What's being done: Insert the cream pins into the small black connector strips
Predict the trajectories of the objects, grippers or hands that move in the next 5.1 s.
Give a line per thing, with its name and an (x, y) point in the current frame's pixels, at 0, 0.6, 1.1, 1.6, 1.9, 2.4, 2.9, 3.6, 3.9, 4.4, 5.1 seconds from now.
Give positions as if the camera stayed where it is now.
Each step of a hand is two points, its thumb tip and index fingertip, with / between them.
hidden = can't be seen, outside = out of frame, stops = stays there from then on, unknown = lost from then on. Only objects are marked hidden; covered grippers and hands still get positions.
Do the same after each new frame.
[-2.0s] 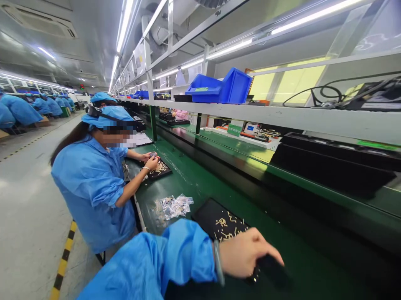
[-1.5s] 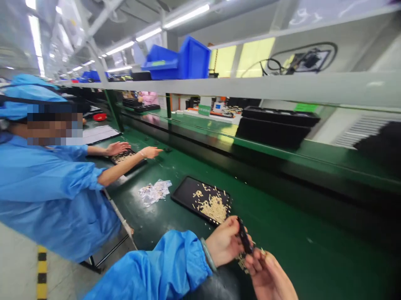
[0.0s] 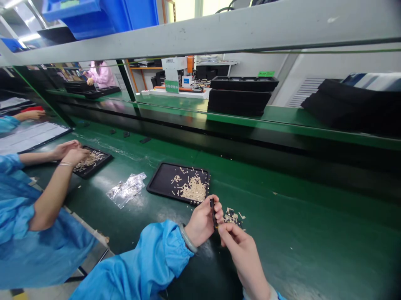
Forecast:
small black connector strip: (214, 213) (215, 213) (215, 214) (214, 216) (214, 215) (213, 214) (212, 213) (220, 226) (231, 222) (229, 226) (230, 226)
right hand: (219, 226)/(219, 236) (220, 227)/(220, 234) (223, 227)/(222, 235) (224, 227)/(222, 237) (224, 228)/(221, 234) (226, 232)/(222, 232) (221, 243)/(215, 240) (227, 238)/(219, 235) (238, 223)/(237, 224) (237, 225)/(236, 233) (234, 229)/(236, 237)

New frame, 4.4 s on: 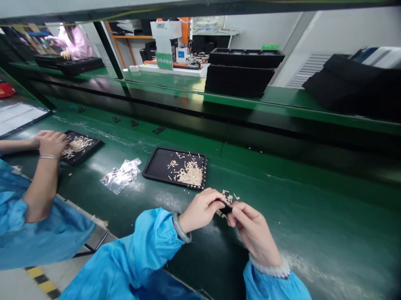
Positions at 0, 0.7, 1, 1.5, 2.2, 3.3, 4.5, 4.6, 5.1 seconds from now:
small black connector strip: (226, 208) (227, 209) (226, 210) (225, 203) (254, 158) stops
left hand: (222, 202)/(228, 206) (223, 204)/(231, 210) (221, 205)/(232, 211) (222, 204)/(232, 200) (211, 186)/(216, 183) (231, 215)/(231, 214) (224, 200)/(227, 205) stops
right hand: (233, 207)/(231, 213) (230, 210)/(231, 217) (229, 209)/(230, 215) (235, 207)/(233, 205) (253, 194)/(252, 191) (245, 217)/(239, 210) (236, 202)/(231, 205) (236, 204)/(231, 204) (237, 205)/(233, 201)

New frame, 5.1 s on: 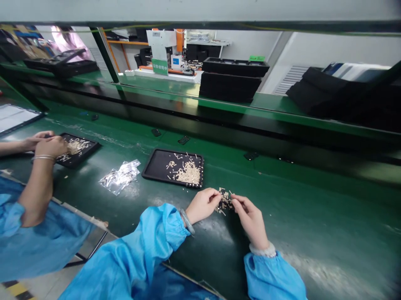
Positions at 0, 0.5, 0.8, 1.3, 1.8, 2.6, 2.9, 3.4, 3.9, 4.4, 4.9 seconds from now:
left hand: (221, 196)/(222, 200) (207, 185)/(209, 186) (193, 178)/(197, 179) (185, 173)/(189, 174) (185, 171)/(186, 174) (187, 175)/(192, 176) (189, 178)/(191, 178) (187, 176)/(191, 176) (188, 176)/(190, 178) (190, 177)/(192, 179) (187, 175)/(190, 177)
right hand: (233, 200)/(230, 197) (209, 185)/(209, 187) (199, 181)/(196, 179) (196, 171)/(195, 173) (194, 175)/(191, 172) (192, 176)/(191, 175) (193, 176)/(191, 177) (192, 175)/(190, 176) (192, 176)/(191, 176) (193, 176)/(192, 177) (200, 172)/(201, 175)

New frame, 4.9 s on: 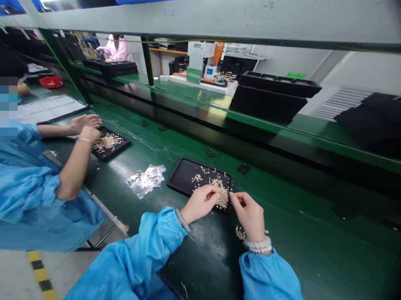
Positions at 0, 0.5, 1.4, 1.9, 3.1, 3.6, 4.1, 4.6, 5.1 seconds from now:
small black connector strip: (210, 152) (210, 152) (221, 156) (234, 144) (260, 234) (260, 234) (261, 235) (265, 237) (265, 237)
left hand: (219, 195)/(220, 198) (218, 196)/(221, 199) (218, 158)/(221, 153) (225, 151)/(227, 148) (241, 219)/(242, 213) (241, 218)/(242, 212) (241, 219)/(244, 213) (244, 217)/(241, 215) (240, 214)/(236, 219)
right hand: (232, 195)/(231, 197) (225, 197)/(222, 200) (238, 241)/(239, 250) (274, 243)/(268, 253) (243, 242)/(239, 252) (242, 242)/(238, 252) (242, 242)/(237, 251) (242, 244)/(237, 249) (246, 246)/(241, 248)

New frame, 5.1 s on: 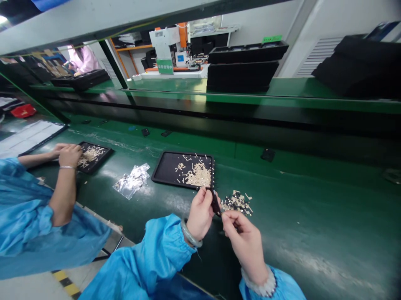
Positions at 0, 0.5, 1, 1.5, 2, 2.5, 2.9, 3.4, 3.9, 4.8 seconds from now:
small black connector strip: (215, 203) (213, 200) (211, 199) (211, 200) (216, 205) (226, 203) (223, 210) (224, 207) (222, 208) (227, 213)
left hand: (213, 189)/(213, 195) (212, 190)/(212, 197) (209, 192)/(211, 196) (215, 189)/(214, 193) (225, 198)/(228, 195) (222, 197)/(230, 196) (228, 202)/(227, 204) (226, 205)/(229, 209) (225, 206)/(229, 210) (226, 208)/(232, 212)
right hand: (224, 216)/(221, 219) (226, 218)/(222, 218) (223, 222)/(220, 221) (220, 227)/(213, 223) (234, 217)/(223, 212) (236, 214)/(233, 214) (234, 213)/(233, 211) (234, 214)/(234, 217) (232, 215)/(233, 218) (240, 208)/(231, 213)

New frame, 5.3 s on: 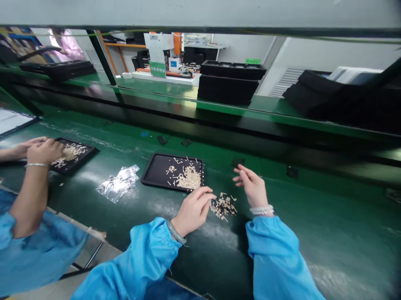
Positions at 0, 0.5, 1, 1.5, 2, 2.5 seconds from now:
small black connector strip: (238, 163) (255, 156) stops
left hand: (208, 202)/(216, 198) (209, 202)/(214, 200) (223, 222)/(226, 218) (222, 211)/(221, 204) (220, 205)/(223, 207) (219, 203)/(220, 202)
right hand: (238, 174)/(234, 170) (246, 203)/(244, 201) (234, 206)/(233, 208) (227, 207)/(225, 209) (220, 210)/(218, 202) (225, 207)/(221, 209)

